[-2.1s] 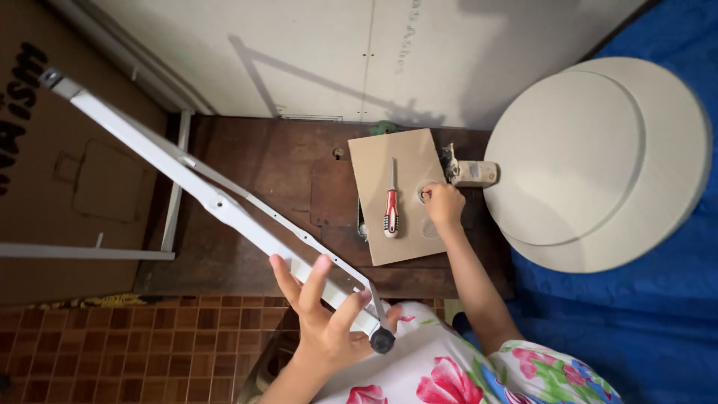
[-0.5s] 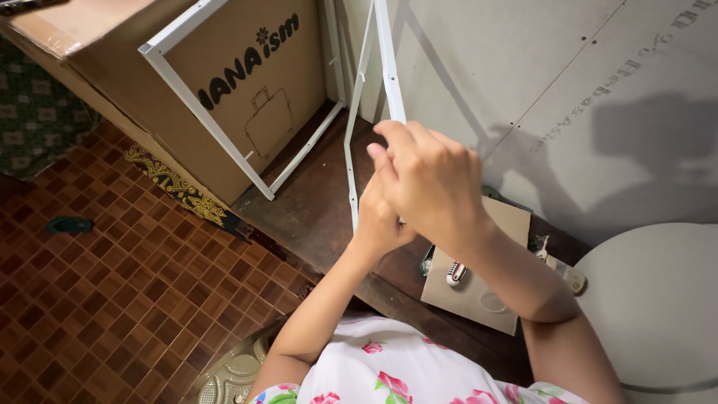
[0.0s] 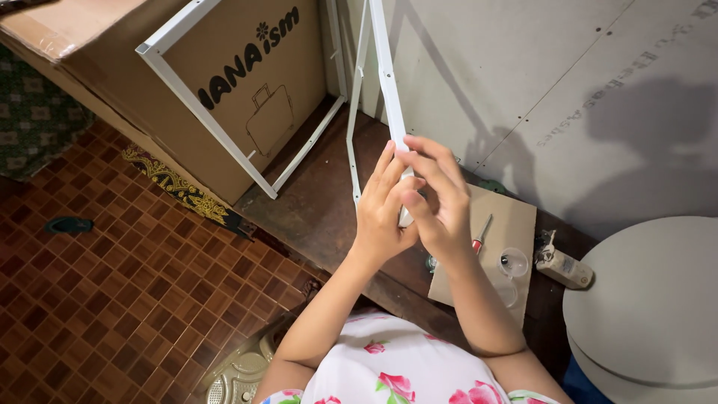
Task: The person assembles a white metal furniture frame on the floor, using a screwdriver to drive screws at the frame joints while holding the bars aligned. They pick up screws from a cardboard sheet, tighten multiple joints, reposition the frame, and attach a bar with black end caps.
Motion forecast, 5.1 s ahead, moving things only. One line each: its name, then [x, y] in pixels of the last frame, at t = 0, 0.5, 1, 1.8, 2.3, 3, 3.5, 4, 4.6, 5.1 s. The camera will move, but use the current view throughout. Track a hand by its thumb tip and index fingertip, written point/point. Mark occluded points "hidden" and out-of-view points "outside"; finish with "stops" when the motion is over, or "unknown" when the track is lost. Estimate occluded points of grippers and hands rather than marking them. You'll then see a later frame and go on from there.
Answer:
right hand: [402, 188]/[407, 152] [412, 202]/[424, 190] [421, 199]/[401, 189] [466, 196]/[401, 180] [427, 207]/[408, 178] [424, 201]/[411, 180] [405, 203]/[405, 181] [408, 199]/[398, 181] [407, 202]/[406, 182] [413, 211]/[398, 196]

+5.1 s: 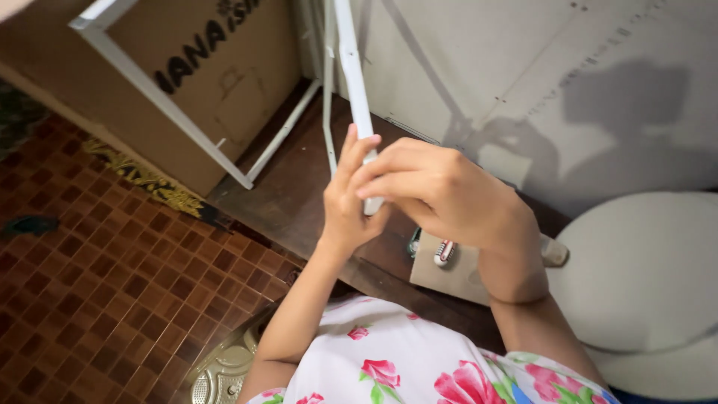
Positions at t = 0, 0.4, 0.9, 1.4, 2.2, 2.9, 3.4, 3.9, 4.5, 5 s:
white rectangular metal frame: [349, 56] [356, 53] [356, 53] [358, 55] [361, 57] [366, 60] [362, 60] [380, 54] [391, 48] [392, 49]
black round screw-in foot: hidden hidden hidden hidden hidden [448, 193] [483, 179] [506, 254] [491, 238] [492, 238]
left hand: [387, 189]/[382, 158] [389, 186]/[384, 158] [393, 186]/[382, 161] [395, 185]/[380, 156] [392, 191]/[385, 156] [399, 194]/[391, 165] [387, 193]/[388, 170] [386, 195]/[383, 169] [397, 191]/[396, 182] [406, 201]/[401, 192]
right hand: [383, 197]/[367, 182] [392, 196]/[375, 189] [399, 200]/[398, 195] [391, 198]/[403, 188] [406, 200]/[390, 200] [398, 215]/[402, 191] [446, 196]/[440, 180] [496, 255]/[502, 245] [485, 243]/[485, 238] [493, 244]/[492, 238]

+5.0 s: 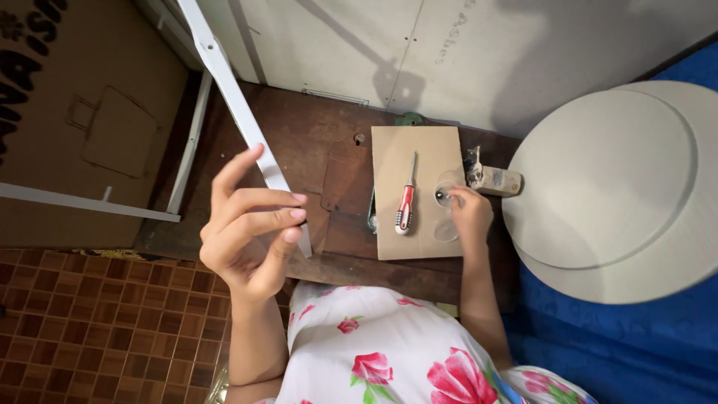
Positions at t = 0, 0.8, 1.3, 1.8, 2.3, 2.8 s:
white rectangular metal frame: [210, 48] [217, 61] [288, 35] outside [347, 1] outside
black round screw-in foot: [447, 196] [387, 192] hidden hidden hidden hidden
left hand: [305, 223]/[298, 214] [307, 240]/[310, 223] [261, 180]/[241, 159] [270, 112]/[283, 110] [296, 99]/[303, 103] [306, 108]/[310, 111]
right hand: [453, 197]/[450, 192] [330, 247]/[332, 211] [373, 234]/[382, 191] [472, 138]/[468, 103] [492, 28]/[488, 25] [499, 7]/[483, 12]

